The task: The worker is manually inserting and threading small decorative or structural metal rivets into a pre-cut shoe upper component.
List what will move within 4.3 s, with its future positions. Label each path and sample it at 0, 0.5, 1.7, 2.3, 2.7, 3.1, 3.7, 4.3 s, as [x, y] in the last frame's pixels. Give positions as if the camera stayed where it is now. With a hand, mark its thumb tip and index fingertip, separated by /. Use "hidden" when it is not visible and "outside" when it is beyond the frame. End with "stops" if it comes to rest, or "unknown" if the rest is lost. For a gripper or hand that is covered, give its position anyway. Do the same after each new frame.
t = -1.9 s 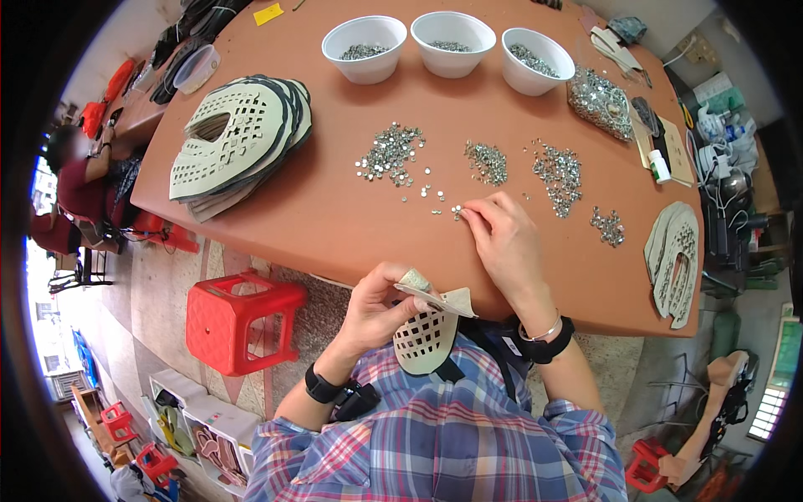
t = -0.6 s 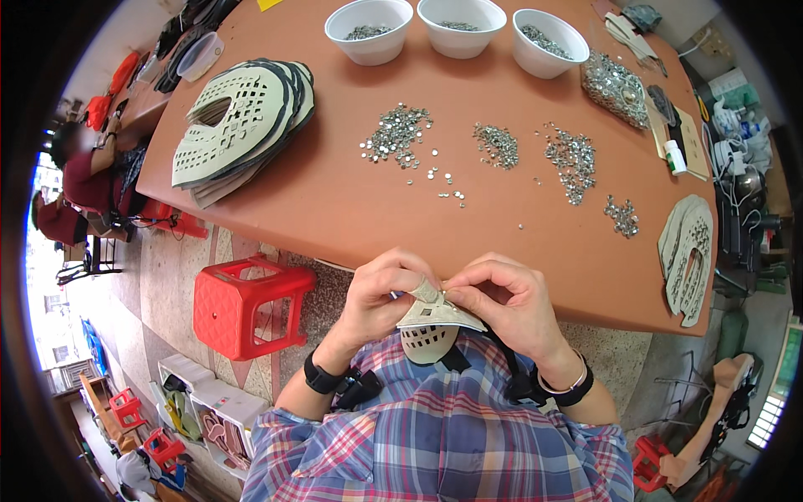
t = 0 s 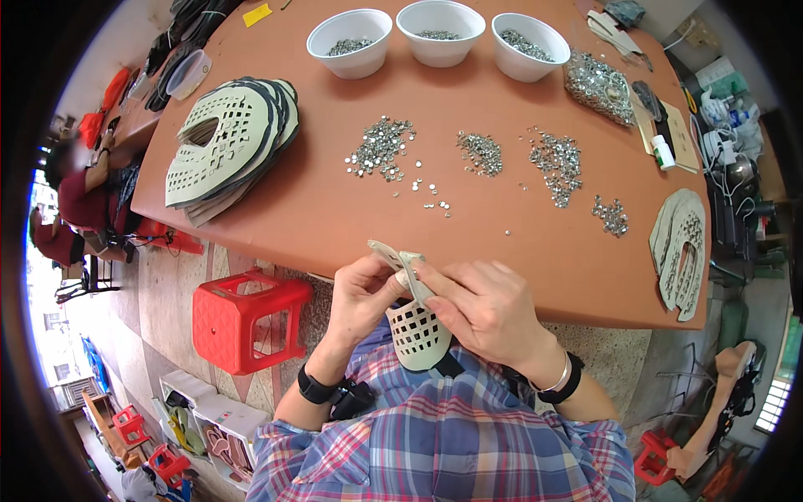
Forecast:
beige perforated shoe upper: [418, 320] [430, 285] [440, 304] [439, 313] [437, 312] [432, 307] [425, 341] [422, 332]
small silver rivet cap: [507, 232] [507, 232] [507, 232] [507, 232] [507, 232] [507, 234] [445, 309] [442, 307]
left hand: [409, 275]/[414, 258] [397, 246]/[400, 227] [417, 272]/[427, 252] [421, 278]/[428, 258] [428, 284]/[427, 257] [412, 277]/[407, 248] [437, 338]/[424, 317] [428, 309]/[427, 293]
right hand: [437, 298]/[427, 266] [530, 186]/[537, 183] [448, 267]/[448, 260] [443, 272]/[453, 242] [439, 270]/[451, 241] [517, 233]/[520, 229] [456, 304]/[449, 300] [455, 308]/[447, 301]

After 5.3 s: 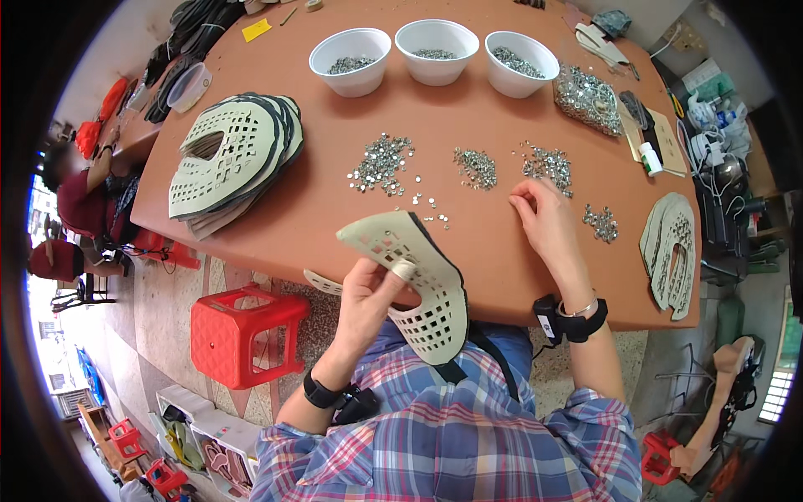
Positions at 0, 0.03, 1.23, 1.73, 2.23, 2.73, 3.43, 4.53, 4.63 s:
beige perforated shoe upper: [429, 291] [432, 290] [447, 303] [439, 318] [404, 315] [409, 343] [409, 347] [407, 337] [404, 337]
small silver rivet cap: hidden hidden hidden hidden [448, 227] [439, 258] [422, 313] [418, 301] [417, 301]
left hand: [407, 273]/[408, 254] [407, 274]/[409, 254] [420, 282]/[430, 270] [422, 292]/[428, 273] [392, 286]/[383, 268] [415, 326]/[410, 316] [414, 321]/[410, 316] [410, 312]/[408, 305] [409, 312]/[407, 305]
right hand: [520, 198]/[523, 191] [519, 198]/[522, 192] [449, 280]/[450, 271] [439, 277]/[455, 265] [457, 225]/[461, 221] [455, 233]/[459, 230] [431, 312]/[432, 307] [431, 300]/[422, 296] [430, 302]/[422, 296]

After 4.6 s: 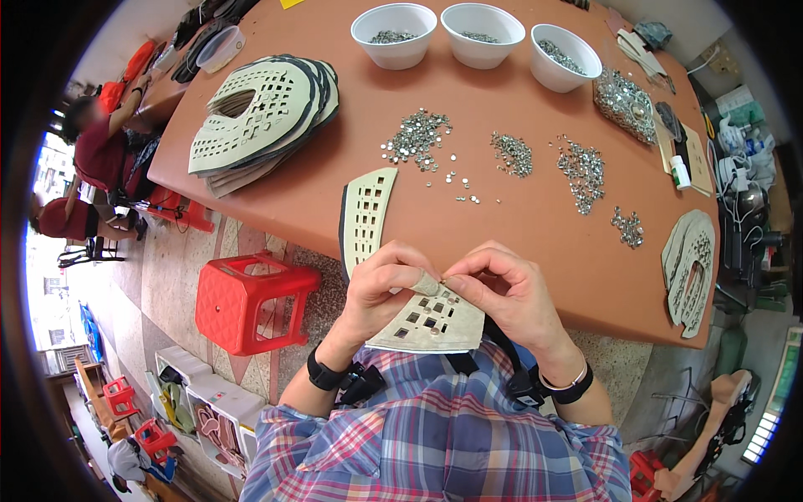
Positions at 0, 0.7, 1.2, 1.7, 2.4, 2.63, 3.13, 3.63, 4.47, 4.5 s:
beige perforated shoe upper: [424, 316] [415, 310] [380, 285] [377, 263] [333, 271] [409, 238] [442, 227] [443, 236] [444, 246] [445, 246]
small silver rivet: [498, 201] [498, 201] [498, 201] [498, 201] [490, 204] [483, 210] [462, 228] [463, 230] hidden hidden
left hand: [431, 291]/[431, 283] [426, 286]/[422, 276] [383, 282]/[393, 256] [369, 272]/[363, 259] [299, 275]/[282, 244] [399, 247]/[393, 211] [439, 238]/[445, 222] [435, 240]/[451, 227] [428, 258]/[436, 233] [427, 259]/[435, 233]
right hand: [456, 282]/[448, 275] [449, 282]/[441, 275] [408, 328]/[401, 269] [519, 209]/[515, 196] [503, 206]/[506, 202] [511, 210]/[518, 203] [480, 245]/[472, 232] [476, 237]/[472, 225] [454, 239]/[475, 214] [452, 239]/[474, 214]

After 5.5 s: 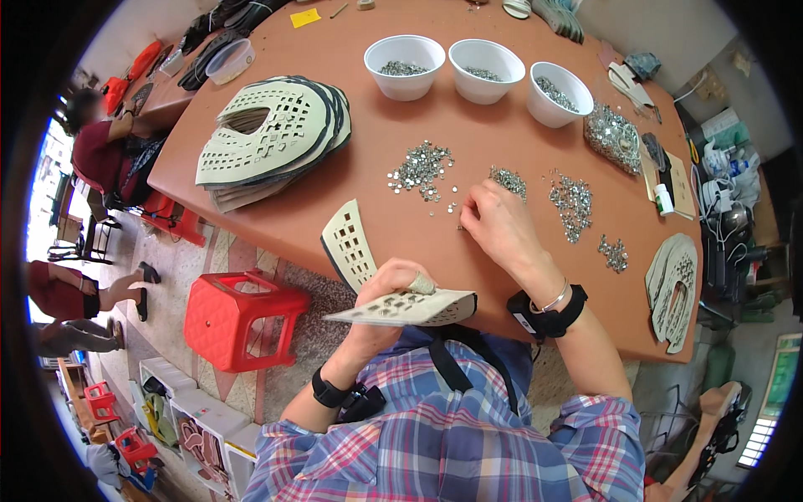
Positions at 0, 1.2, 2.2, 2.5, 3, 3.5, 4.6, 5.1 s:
beige perforated shoe upper: [408, 306] [399, 326] [399, 332] [394, 324] [375, 292] [378, 336] [418, 317] [403, 363]
left hand: [430, 302]/[425, 288] [433, 322]/[420, 301] [424, 329]/[410, 311] [422, 317]/[416, 299] [402, 301]/[403, 282] [411, 336]/[408, 312] [443, 329]/[435, 297] [431, 359]/[421, 339]
right hand: [469, 207]/[473, 200] [451, 304]/[443, 298] [444, 310]/[432, 306] [443, 310]/[435, 304] [430, 316]/[422, 290] [450, 322]/[429, 303] [455, 310]/[442, 309] [452, 331]/[445, 324]

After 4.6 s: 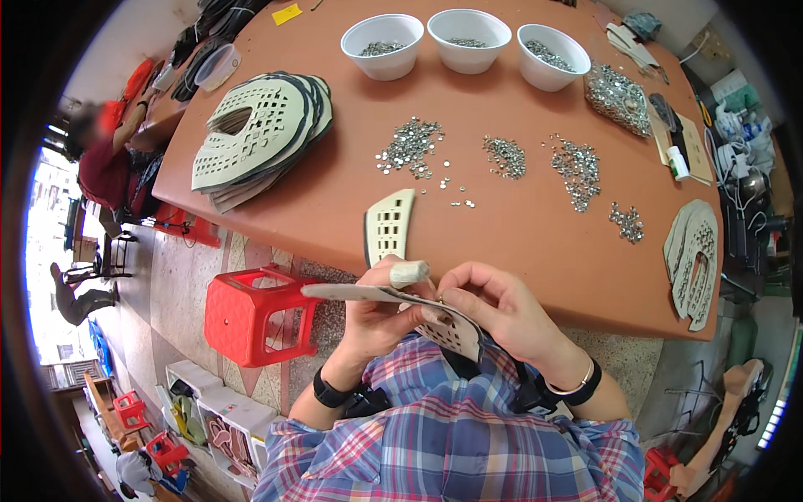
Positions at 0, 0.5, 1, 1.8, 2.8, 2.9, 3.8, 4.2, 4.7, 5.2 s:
beige perforated shoe upper: [408, 301] [391, 351] [382, 328] [382, 251] [401, 235] [399, 238] [406, 247] [400, 253] [387, 315] [406, 340]
left hand: [436, 313]/[424, 280] [420, 346]/[409, 325] [420, 328]/[409, 305] [391, 262]/[395, 249] [407, 251]/[424, 245] [402, 248]/[422, 241] [418, 270]/[428, 250] [418, 272]/[417, 248] [423, 300]/[420, 286] [431, 322]/[419, 304]
right hand: [447, 292]/[436, 291] [442, 315]/[436, 308] [439, 315]/[431, 300] [502, 173]/[504, 165] [464, 253]/[457, 240] [464, 257]/[459, 244] [441, 261]/[451, 239] [460, 234]/[459, 220] [469, 189]/[470, 186] [436, 289]/[434, 282]

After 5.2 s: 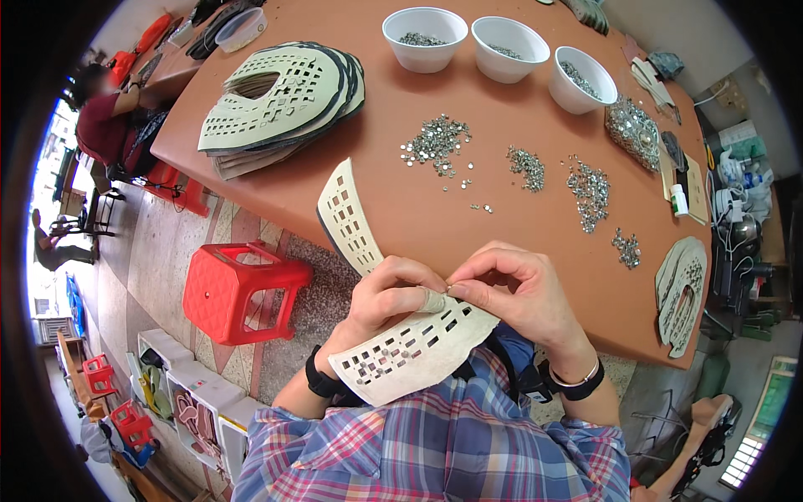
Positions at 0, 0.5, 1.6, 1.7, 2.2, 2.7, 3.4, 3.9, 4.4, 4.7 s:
beige perforated shoe upper: [420, 336] [414, 348] [381, 306] [386, 303] [385, 240] [426, 243] [429, 250] [426, 249] [419, 255] [413, 248]
left hand: [444, 320]/[439, 300] [443, 330]/[439, 305] [402, 288]/[400, 274] [403, 302]/[403, 289] [381, 256]/[382, 228] [436, 260]/[430, 221] [445, 276]/[453, 248] [444, 277]/[450, 248] [435, 289]/[440, 264] [431, 286]/[438, 264]
right hand: [458, 288]/[454, 281] [460, 307]/[454, 297] [434, 316]/[421, 279] [453, 295]/[437, 262] [517, 183]/[520, 179] [481, 248]/[475, 236] [473, 257]/[470, 246] [468, 256]/[472, 244] [458, 264]/[475, 229] [457, 264]/[469, 234]

